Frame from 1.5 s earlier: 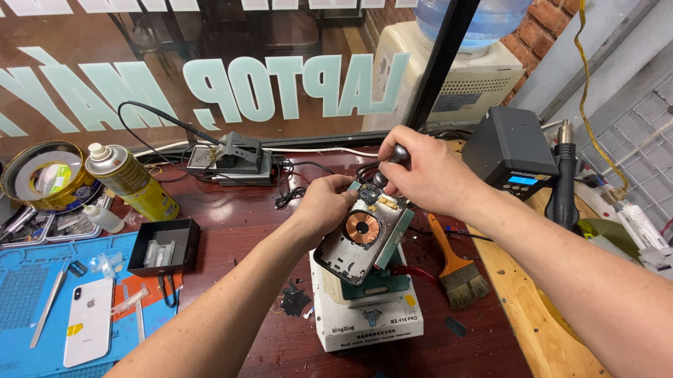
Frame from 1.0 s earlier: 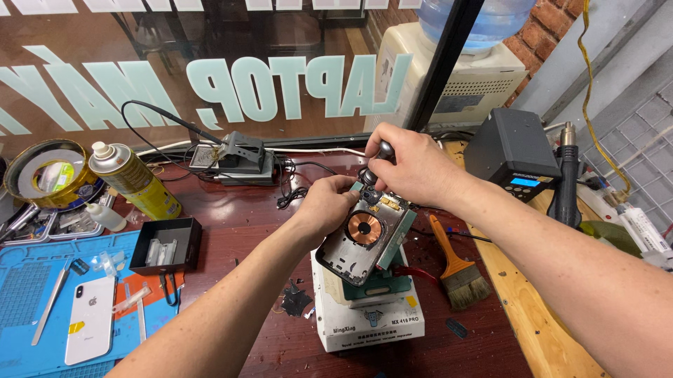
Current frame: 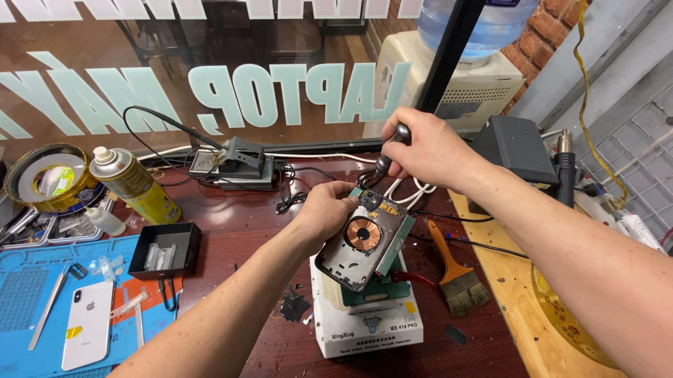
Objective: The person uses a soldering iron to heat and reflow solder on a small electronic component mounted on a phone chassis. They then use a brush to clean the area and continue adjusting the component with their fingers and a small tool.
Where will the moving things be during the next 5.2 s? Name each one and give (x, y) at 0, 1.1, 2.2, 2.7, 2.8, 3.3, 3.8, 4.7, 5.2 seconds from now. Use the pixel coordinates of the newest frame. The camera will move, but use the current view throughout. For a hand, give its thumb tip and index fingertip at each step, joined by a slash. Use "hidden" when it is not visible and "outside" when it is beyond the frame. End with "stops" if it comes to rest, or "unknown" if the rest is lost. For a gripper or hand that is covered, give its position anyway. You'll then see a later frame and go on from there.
black and silver punch tool: (390, 153) (371, 168) (364, 173) (381, 152) (379, 158) (374, 168) (367, 177) (330, 162) (218, 254)
left hand: (356, 199)/(357, 190) (359, 200)/(360, 190) (359, 200)/(360, 192) (357, 200)/(362, 191) (358, 200)/(363, 191) (356, 199)/(362, 190) (357, 201)/(362, 190) (319, 162)/(341, 175) (218, 239)/(214, 252)
right hand: (386, 147)/(388, 141) (370, 168)/(368, 162) (359, 176)/(358, 165) (376, 153)/(377, 146) (375, 158)/(374, 151) (371, 167)/(370, 160) (361, 178)/(364, 167) (332, 165)/(342, 165) (250, 249)/(250, 236)

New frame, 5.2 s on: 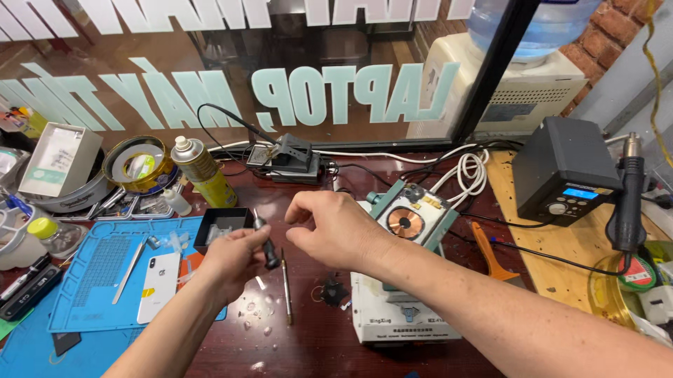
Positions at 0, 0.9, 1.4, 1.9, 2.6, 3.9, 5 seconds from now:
black and silver punch tool: (265, 240) (290, 290) stops
thin metal craft knife: (286, 289) (293, 266) (354, 197) (443, 205) stops
left hand: (266, 227)/(262, 238) (288, 240)/(291, 253) (342, 179)/(345, 189) (380, 191)/(380, 186) (385, 199)/(384, 190) (396, 199)/(389, 196) (392, 197)/(384, 192)
right hand: (296, 233)/(297, 222) (296, 267)/(301, 247) (349, 195)/(354, 180) (444, 212)/(442, 203) (442, 212)/(439, 211) (448, 211)/(445, 214) (445, 206)/(441, 207)

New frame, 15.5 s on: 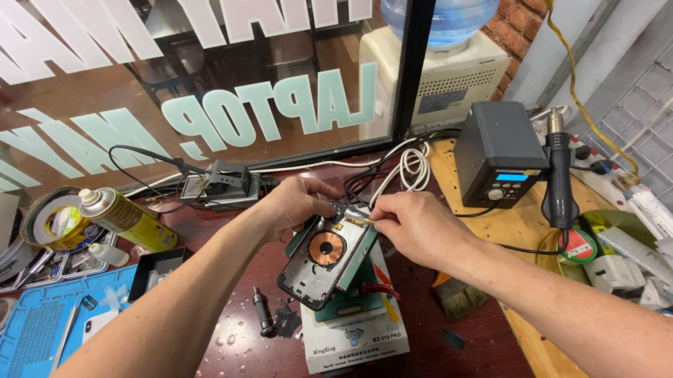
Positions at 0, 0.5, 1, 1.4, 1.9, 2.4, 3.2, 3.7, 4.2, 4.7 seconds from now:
right hand: (377, 225)/(377, 220) (370, 234)/(371, 235) (368, 232)/(371, 232) (369, 234)/(371, 233) (366, 232)/(370, 233) (366, 228)/(369, 228) (373, 222)/(373, 224) (367, 223)/(370, 223) (370, 235)/(370, 234) (372, 236)/(374, 236)

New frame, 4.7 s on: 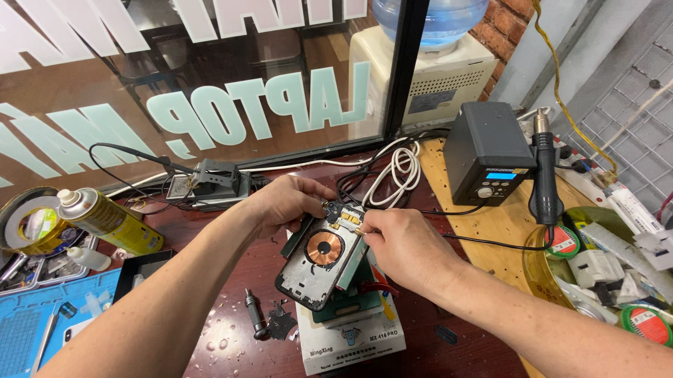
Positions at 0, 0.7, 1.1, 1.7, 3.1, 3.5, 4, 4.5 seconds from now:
thin metal craft knife: (359, 232) (357, 230) (558, 156) (564, 169) (380, 212) (368, 224) stops
black hot air gun with metal nozzle: (545, 169) (545, 169) (542, 163) (547, 139) (230, 106) (234, 126) (244, 140) (256, 136)
left hand: (322, 215)/(334, 201) (328, 211)/(334, 203) (327, 206)/(330, 198) (317, 199)/(318, 200) (259, 104)/(264, 111) (278, 145)/(273, 142) (286, 161)/(286, 157) (295, 164)/(292, 158)
right hand: (366, 235)/(367, 235) (362, 235)/(364, 234) (527, 160)/(540, 161) (524, 178)/(549, 175) (390, 221)/(387, 215) (377, 231)/(373, 222) stops

